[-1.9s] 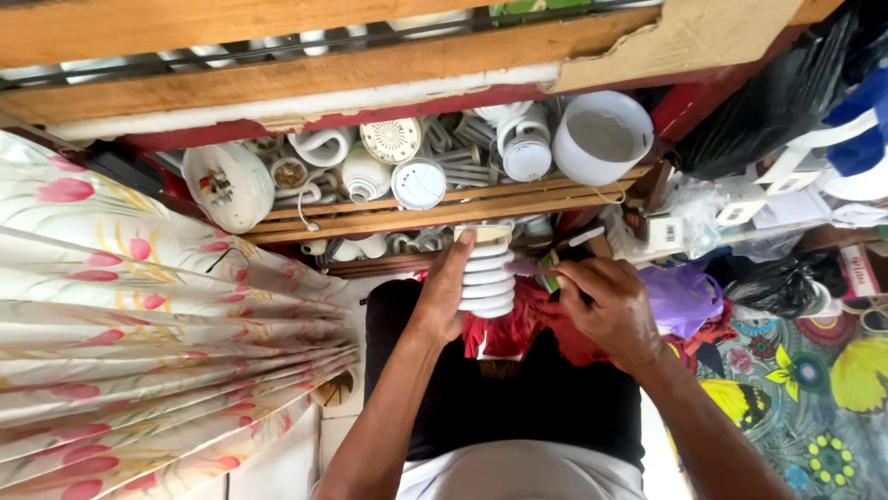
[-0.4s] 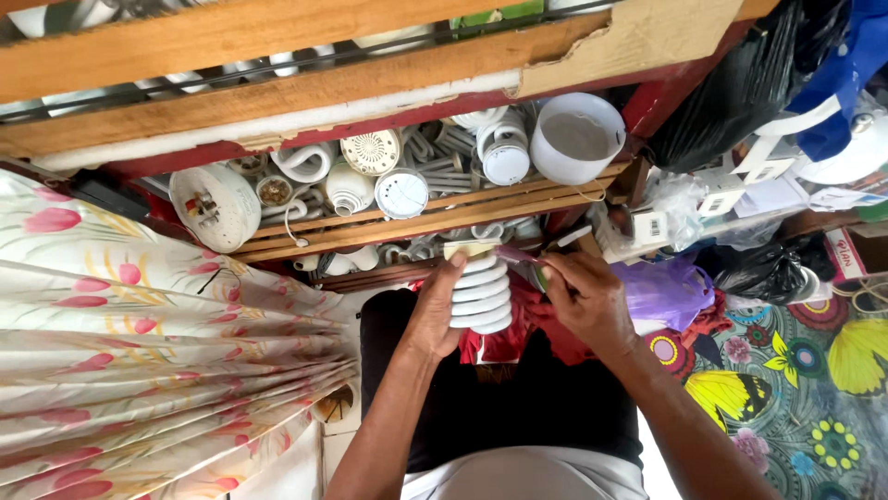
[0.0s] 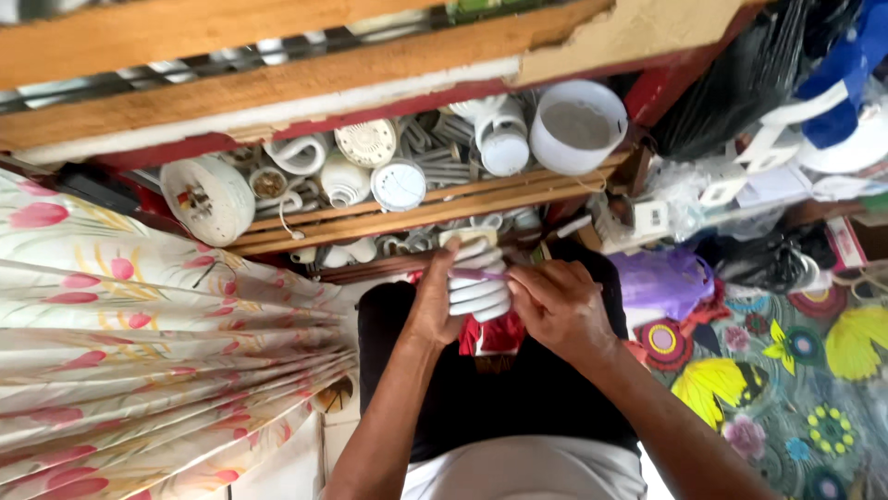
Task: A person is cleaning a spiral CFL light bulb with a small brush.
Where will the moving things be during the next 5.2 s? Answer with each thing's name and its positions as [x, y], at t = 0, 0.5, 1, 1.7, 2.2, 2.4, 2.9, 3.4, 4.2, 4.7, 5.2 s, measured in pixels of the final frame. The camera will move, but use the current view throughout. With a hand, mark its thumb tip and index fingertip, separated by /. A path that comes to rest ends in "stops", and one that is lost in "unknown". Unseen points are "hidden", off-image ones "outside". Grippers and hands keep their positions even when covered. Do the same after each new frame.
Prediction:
white spiral CFL bulb: [476, 275] [474, 272] [479, 271] [490, 267] [487, 261] [483, 267] [480, 262] [480, 262] [482, 256] [480, 241] [477, 240]
pink toothbrush: [488, 275] [519, 263] [527, 258] [505, 278] [528, 258] [531, 267] [530, 260] [511, 277] [504, 284] [501, 273] [500, 270]
left hand: [466, 216]/[483, 241] [478, 227]/[495, 245] [474, 226]/[488, 241] [490, 228]/[500, 233] [486, 219]/[494, 226] [486, 231]/[489, 232] [480, 232]/[485, 232] [484, 216]/[479, 246] [472, 203]/[465, 241] [456, 206]/[472, 222] [448, 222]/[449, 228]
right hand: [513, 281]/[508, 271] [543, 274]/[535, 267] [553, 269]/[544, 261] [533, 283]/[528, 275] [558, 271]/[545, 264] [558, 273]/[552, 265] [558, 266]/[552, 259] [540, 278]/[533, 275] [533, 287]/[527, 279] [524, 291]/[518, 275] [523, 288]/[518, 272]

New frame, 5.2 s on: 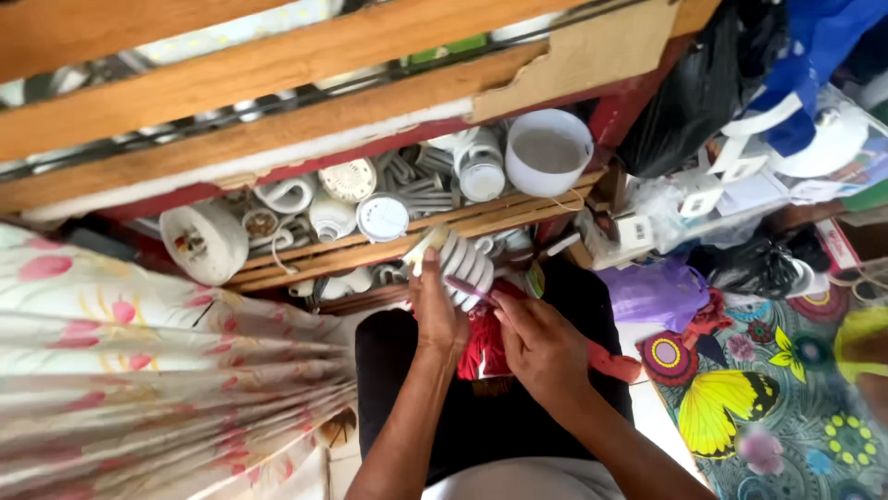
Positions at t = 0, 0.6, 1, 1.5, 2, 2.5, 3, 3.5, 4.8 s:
white spiral CFL bulb: [457, 265] [469, 274] [475, 279] [469, 270] [469, 269] [471, 267] [476, 271] [472, 271] [463, 273]
pink toothbrush: [477, 293] [481, 253] [492, 265] [487, 268] [495, 251] [489, 245] [496, 251] [493, 256] [463, 285]
left hand: [427, 250]/[429, 256] [441, 239]/[450, 257] [444, 236]/[457, 258] [428, 214]/[452, 247] [432, 223]/[448, 254] [438, 225]/[453, 251] [448, 225]/[460, 251] [448, 225]/[455, 252] [433, 235]/[447, 243]
right hand: [501, 309]/[495, 294] [506, 279]/[493, 254] [518, 297]/[498, 263] [516, 307]/[491, 273] [529, 295]/[508, 262] [524, 281]/[502, 253] [529, 290]/[508, 259] [524, 294]/[504, 263] [504, 316]/[475, 289]

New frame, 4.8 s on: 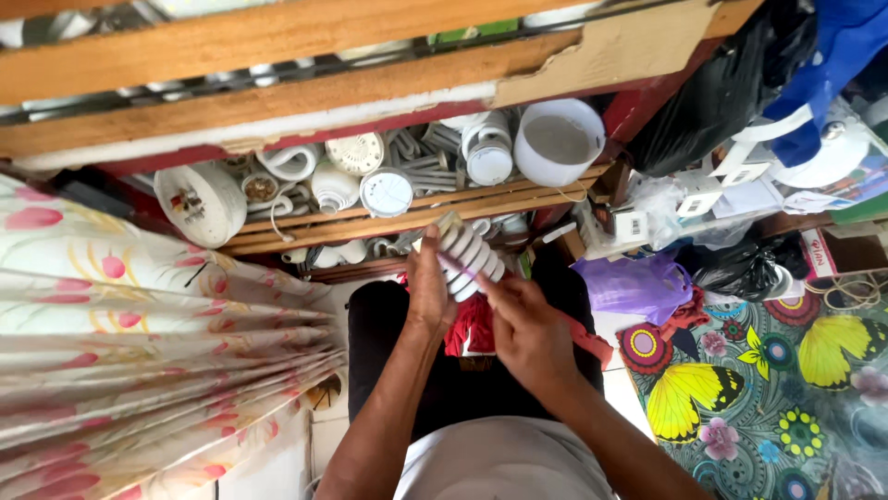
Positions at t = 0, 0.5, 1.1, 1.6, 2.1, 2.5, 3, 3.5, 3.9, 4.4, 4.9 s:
pink toothbrush: [463, 269] [480, 268] [500, 260] [493, 269] [478, 260] [487, 241] [473, 268] [471, 277] [489, 256] [498, 269] [502, 285]
left hand: [436, 217]/[449, 226] [425, 207]/[441, 232] [422, 212]/[449, 228] [425, 208]/[442, 240] [431, 217]/[441, 251] [433, 217]/[442, 242] [435, 221]/[445, 233] [420, 222]/[434, 244] [411, 204]/[435, 225] [423, 189]/[443, 233] [462, 206]/[472, 220]
right hand: [501, 302]/[475, 275] [509, 306]/[492, 285] [520, 298]/[507, 271] [513, 302]/[496, 276] [504, 294]/[484, 270] [515, 273]/[496, 247] [501, 296]/[477, 270] [498, 303]/[476, 281] [517, 296]/[501, 265] [517, 289]/[498, 265] [507, 296]/[501, 281]

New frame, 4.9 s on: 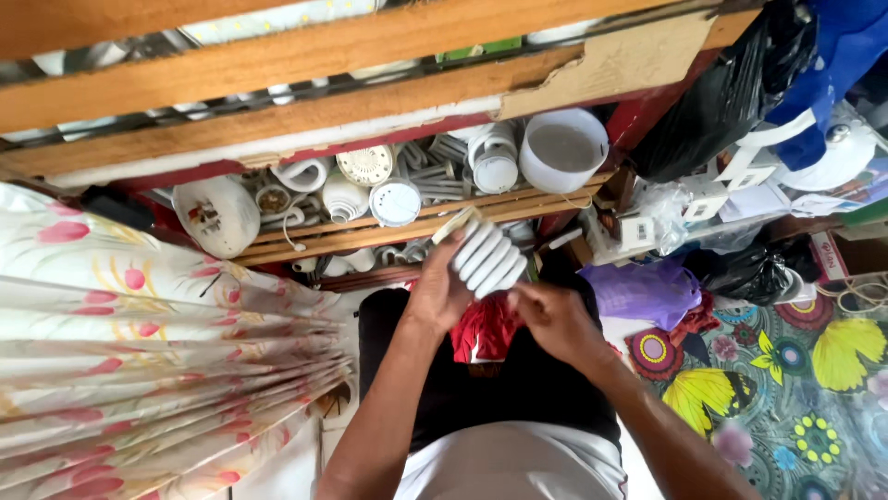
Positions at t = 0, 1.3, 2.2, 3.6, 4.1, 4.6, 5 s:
white spiral CFL bulb: [483, 254] [486, 241] [475, 240] [473, 240] [459, 239] [463, 237] [472, 238]
pink toothbrush: [511, 290] [498, 291] [491, 288] [505, 271] [480, 290] [480, 281] [488, 282]
left hand: [472, 214]/[482, 227] [454, 170]/[477, 209] [447, 193]/[474, 210] [452, 195]/[474, 209] [435, 188]/[453, 219] [433, 183]/[463, 206] [453, 189]/[470, 207]
right hand: [516, 302]/[510, 287] [500, 312]/[494, 292] [499, 311]/[489, 293] [505, 284]/[505, 268] [487, 330]/[484, 308] [486, 298]/[478, 278] [493, 291]/[486, 265]

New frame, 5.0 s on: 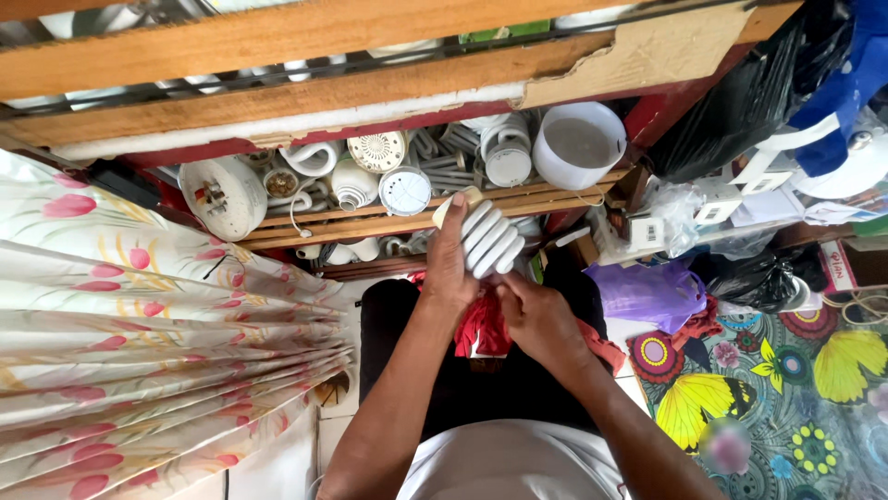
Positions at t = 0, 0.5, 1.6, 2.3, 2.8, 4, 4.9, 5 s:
white spiral CFL bulb: [486, 233] [484, 236] [458, 232] [481, 248] [492, 237] [489, 237] stops
pink toothbrush: [497, 279] [513, 275] [524, 280] [501, 293] [536, 264] [522, 276] [525, 265] [515, 272]
left hand: [469, 183]/[484, 201] [477, 201]/[480, 215] [421, 192]/[446, 197] [456, 183]/[460, 230] [473, 180]/[482, 214] [464, 183]/[486, 206] [440, 191]/[469, 197] [446, 180]/[478, 203]
right hand: [501, 289]/[495, 262] [515, 295]/[515, 272] [541, 318]/[538, 298] [508, 298]/[498, 309] [536, 269]/[533, 259] [527, 291]/[522, 272] [539, 278]/[535, 260] [519, 290]/[518, 277]

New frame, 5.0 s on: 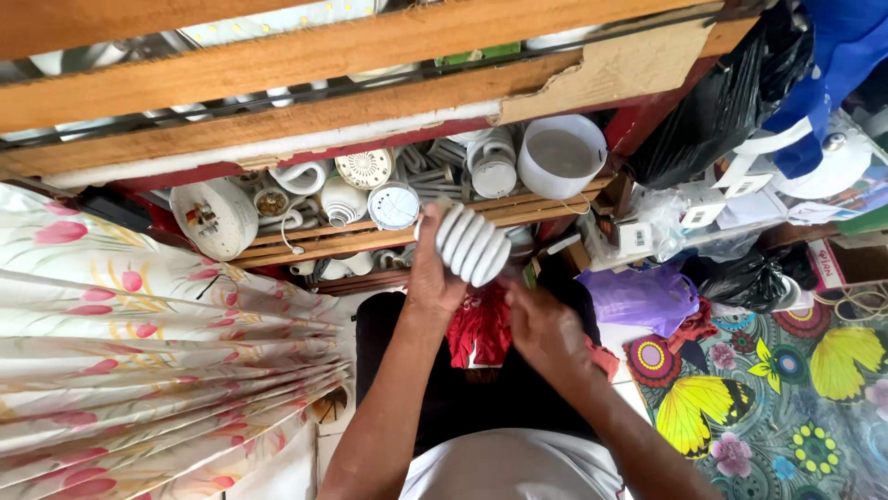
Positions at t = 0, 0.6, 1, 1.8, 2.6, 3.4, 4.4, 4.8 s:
pink toothbrush: [502, 281] [509, 275] [485, 296] [488, 275] [507, 278] [476, 294] [497, 281] [498, 276]
left hand: [428, 194]/[461, 214] [421, 205]/[456, 221] [431, 210]/[445, 238] [424, 195]/[447, 226] [446, 215]/[470, 226] [437, 202]/[442, 230] [423, 211]/[447, 220] [455, 221]/[461, 223]
right hand: [508, 298]/[506, 285] [510, 285]/[505, 269] [489, 308]/[482, 291] [491, 301]/[483, 284] [508, 292]/[504, 276] [490, 319]/[477, 306] [509, 307]/[502, 297] [505, 292]/[499, 278]

